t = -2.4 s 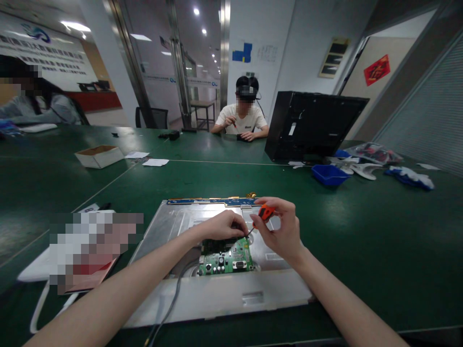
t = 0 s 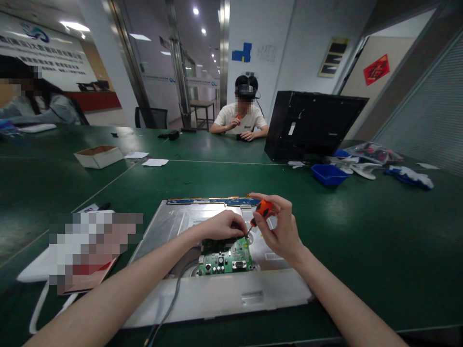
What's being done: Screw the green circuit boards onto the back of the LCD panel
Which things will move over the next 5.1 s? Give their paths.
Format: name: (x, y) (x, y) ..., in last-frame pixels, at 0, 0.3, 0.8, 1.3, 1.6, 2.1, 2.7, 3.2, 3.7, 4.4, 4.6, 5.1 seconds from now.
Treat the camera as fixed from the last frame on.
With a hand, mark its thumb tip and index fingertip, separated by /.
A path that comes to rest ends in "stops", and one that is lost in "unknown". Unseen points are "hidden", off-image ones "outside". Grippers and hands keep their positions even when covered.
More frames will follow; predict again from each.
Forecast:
right hand: (257, 217)/(263, 199) (257, 216)/(260, 197) (259, 214)/(255, 199) (258, 218)/(262, 202) (261, 215)/(252, 199) (253, 220)/(258, 202) (254, 217)/(255, 203) (254, 215)/(261, 200) (259, 215)/(256, 195) (255, 217)/(260, 199) (255, 217)/(266, 201) (255, 216)/(259, 196)

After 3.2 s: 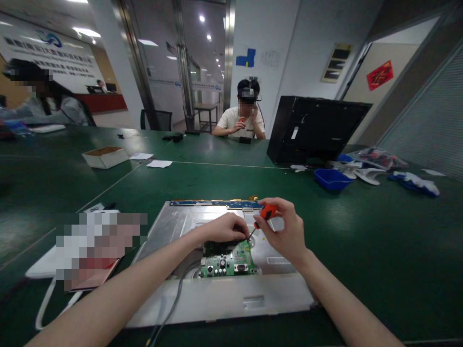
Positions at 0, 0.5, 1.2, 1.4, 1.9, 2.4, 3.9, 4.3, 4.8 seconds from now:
orange and black screwdriver: (264, 216) (258, 214) (262, 215) (265, 216) (259, 212) (261, 212) (258, 209) (255, 211) (255, 213)
right hand: (258, 218)/(265, 203) (263, 218)/(260, 198) (258, 220)/(264, 202) (258, 220)/(270, 205) (258, 219)/(262, 199) (260, 217)/(264, 199) (253, 200)/(264, 202) (242, 208)/(253, 204) (246, 213)/(254, 207)

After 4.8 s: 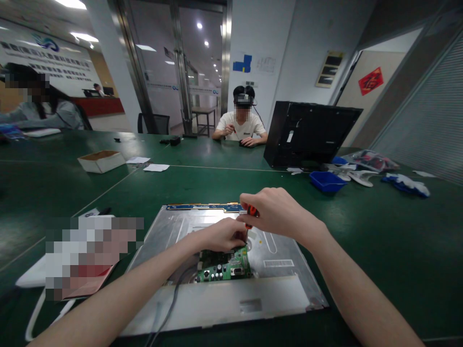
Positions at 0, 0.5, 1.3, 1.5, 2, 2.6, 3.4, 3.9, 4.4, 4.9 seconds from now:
orange and black screwdriver: (250, 217) (249, 217) (249, 216) (250, 216) (254, 211) (268, 201) (268, 202) (269, 205) (271, 220) (255, 235)
left hand: (241, 245)/(245, 246) (240, 245)/(246, 246) (241, 245)/(247, 246) (241, 245)/(246, 247) (241, 246)/(246, 243) (207, 232)/(207, 231) (248, 274)/(253, 277) (250, 276)/(252, 276) (277, 337)/(268, 319) (269, 327)/(267, 318)
right hand: (241, 217)/(249, 211) (247, 217)/(244, 211) (246, 217)/(247, 210) (245, 216)/(247, 210) (251, 210)/(253, 205) (262, 201)/(268, 195) (262, 201)/(267, 196) (264, 207)/(268, 200) (263, 225)/(265, 218) (250, 235)/(253, 233)

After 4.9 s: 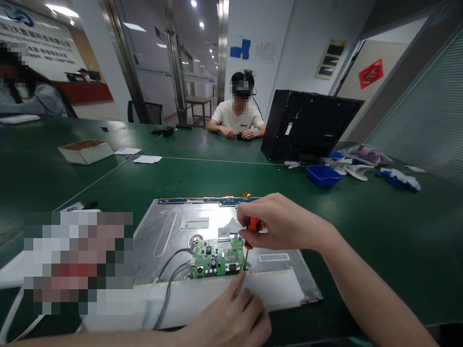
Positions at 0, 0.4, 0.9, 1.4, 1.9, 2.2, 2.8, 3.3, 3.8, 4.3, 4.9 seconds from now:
orange and black screwdriver: (252, 232) (252, 232) (250, 234) (249, 238) (249, 245) (252, 244) (254, 247) (256, 248) (256, 250) (256, 247) (256, 251)
left hand: (264, 324)/(262, 315) (270, 335)/(265, 315) (268, 336)/(265, 315) (271, 345)/(264, 314) outside/(265, 313) outside/(265, 314) outside/(265, 314) outside/(264, 314) stops
right hand: (247, 232)/(250, 231) (245, 231)/(248, 228) (245, 236)/(246, 233) (242, 242)/(244, 236) (236, 260)/(248, 246) (249, 248)/(250, 244) (252, 250)/(254, 250) (256, 253)/(253, 248) (256, 257)/(258, 253) (253, 254)/(257, 248) (257, 255)/(256, 253)

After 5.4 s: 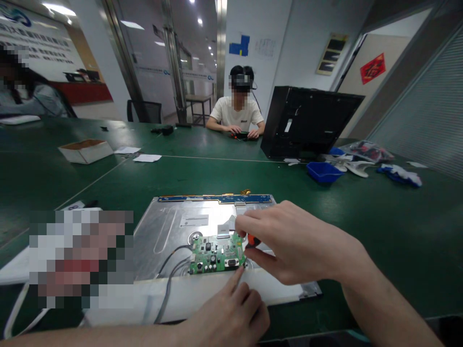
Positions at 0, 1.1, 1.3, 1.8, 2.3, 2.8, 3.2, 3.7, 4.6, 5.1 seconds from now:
left hand: outside/(263, 308) outside/(263, 309) (268, 345)/(263, 307) outside/(263, 308) (268, 341)/(263, 307) outside/(262, 306) outside/(263, 306) outside/(263, 307) (266, 341)/(263, 307) (266, 340)/(263, 308)
right hand: (250, 249)/(253, 245) (252, 244)/(252, 242) (247, 243)/(250, 239) (247, 242)/(251, 238) (246, 242)/(251, 238) (245, 248)/(245, 240) (250, 251)/(243, 246) (252, 245)/(244, 241) stops

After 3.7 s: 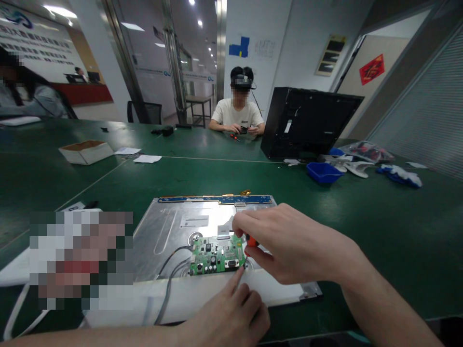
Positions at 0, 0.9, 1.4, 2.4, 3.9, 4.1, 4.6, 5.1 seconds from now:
left hand: outside/(264, 308) (267, 342)/(263, 308) (266, 341)/(263, 309) (268, 329)/(261, 307) (263, 326)/(262, 308) (263, 324)/(263, 308) outside/(263, 307) outside/(264, 309)
right hand: (252, 246)/(244, 242) (250, 248)/(249, 239) (253, 248)/(246, 241) (250, 246)/(250, 242) (246, 251)/(253, 244) (259, 256)/(254, 254) (255, 254)/(252, 248) (249, 252)/(250, 242)

